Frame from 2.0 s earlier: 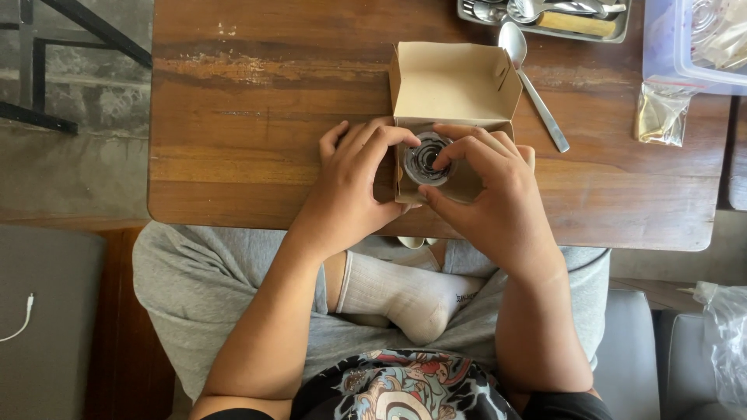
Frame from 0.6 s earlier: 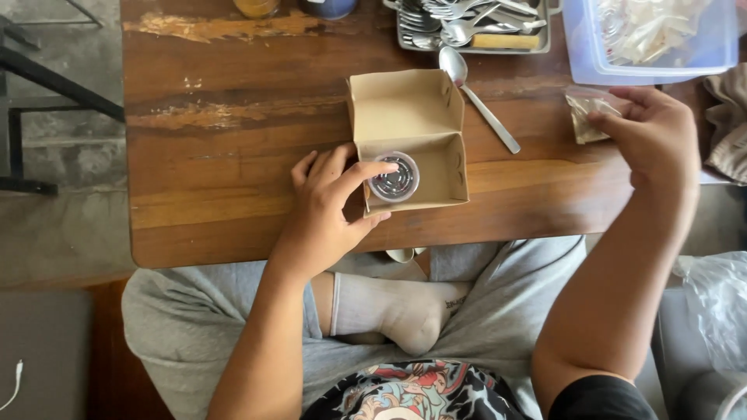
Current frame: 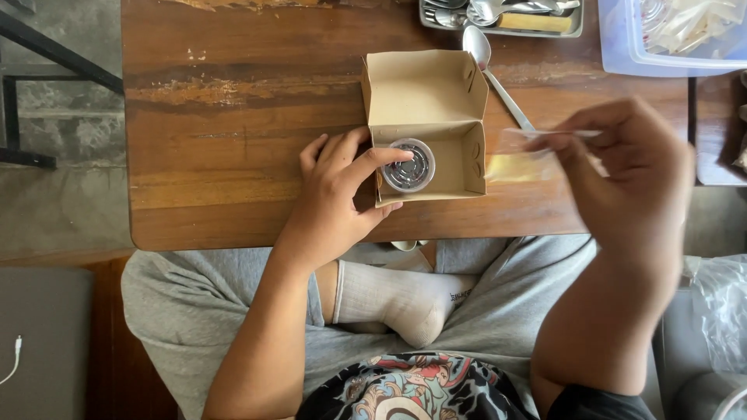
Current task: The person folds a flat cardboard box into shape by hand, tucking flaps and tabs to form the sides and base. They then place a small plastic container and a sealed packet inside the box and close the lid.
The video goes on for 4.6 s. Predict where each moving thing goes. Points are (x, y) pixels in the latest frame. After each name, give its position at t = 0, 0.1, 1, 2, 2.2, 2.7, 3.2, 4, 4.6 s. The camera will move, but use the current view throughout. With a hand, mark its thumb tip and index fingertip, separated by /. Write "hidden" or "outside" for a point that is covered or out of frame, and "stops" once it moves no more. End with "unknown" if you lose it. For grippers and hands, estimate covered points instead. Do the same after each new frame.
brown cardboard box: (426, 128) (426, 129) (432, 134) (433, 133) (433, 132) (441, 130) (440, 131) (443, 134) (455, 144)
small clear sealed packet: (521, 157) (475, 164) (448, 161) (450, 169) (447, 160) (453, 165) (459, 169) stops
left hand: (398, 203)/(402, 158) (398, 203)/(402, 158) (409, 219)/(389, 144) (412, 214)/(395, 149) (408, 212)/(397, 147) (406, 206)/(391, 166) (417, 223)/(367, 117) (392, 215)/(371, 122) (398, 181)/(353, 119)
right hand: (550, 133)/(565, 136) (507, 140)/(514, 141) (468, 154)/(473, 157) (456, 193)/(457, 173) (454, 196)/(440, 178) (423, 190)/(434, 163) (493, 132)/(489, 134) (504, 123)/(509, 112) (519, 147)/(534, 115)

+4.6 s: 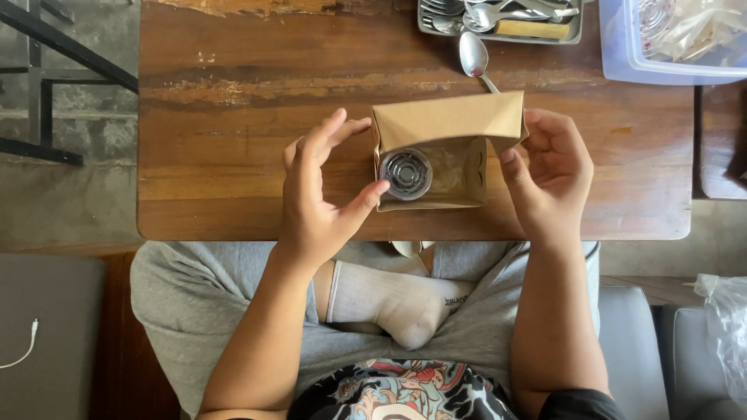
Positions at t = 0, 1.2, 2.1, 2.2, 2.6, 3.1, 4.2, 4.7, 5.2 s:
brown cardboard box: (441, 146) (438, 167) (438, 162) (443, 162) (440, 159) (442, 160) (445, 146) stops
left hand: (384, 180)/(340, 118) (407, 207)/(421, 175) (426, 215)/(423, 172) (420, 217)/(420, 169) (415, 201)/(417, 163) (423, 204)/(424, 167) (397, 188)/(406, 162) (399, 194)/(403, 160) (409, 199)/(416, 157)
right hand: (506, 151)/(523, 120) (484, 193)/(485, 190) (481, 180)/(481, 186) (485, 189)/(484, 192) (402, 210)/(413, 222) (413, 203)/(418, 226) (427, 202)/(440, 211) (433, 205)/(434, 202) (426, 205)/(422, 205)

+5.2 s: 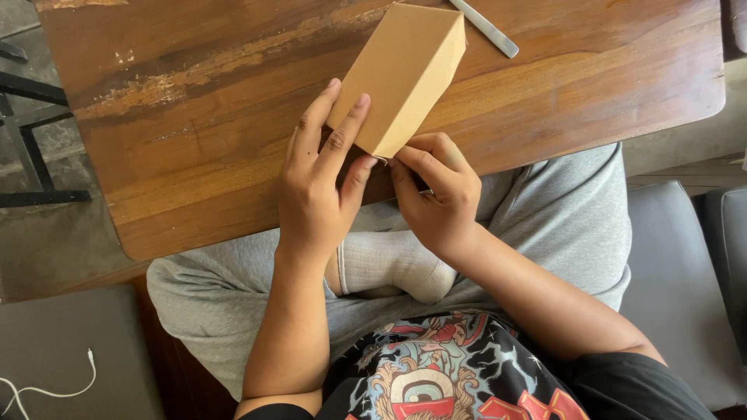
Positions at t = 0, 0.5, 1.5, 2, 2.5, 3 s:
brown cardboard box: (397, 82) (397, 80) (409, 87) (413, 88) (386, 80) (396, 95)
left hand: (369, 151)/(364, 100) (380, 163)/(361, 101) (403, 146)/(384, 94) (388, 147)/(393, 102) (369, 140)/(390, 110) (370, 155)/(366, 132)
right hand: (396, 152)/(390, 153) (396, 150)/(400, 155) (457, 95)/(465, 102) (494, 109)/(475, 57) (403, 148)/(385, 104) (421, 142)/(438, 85)

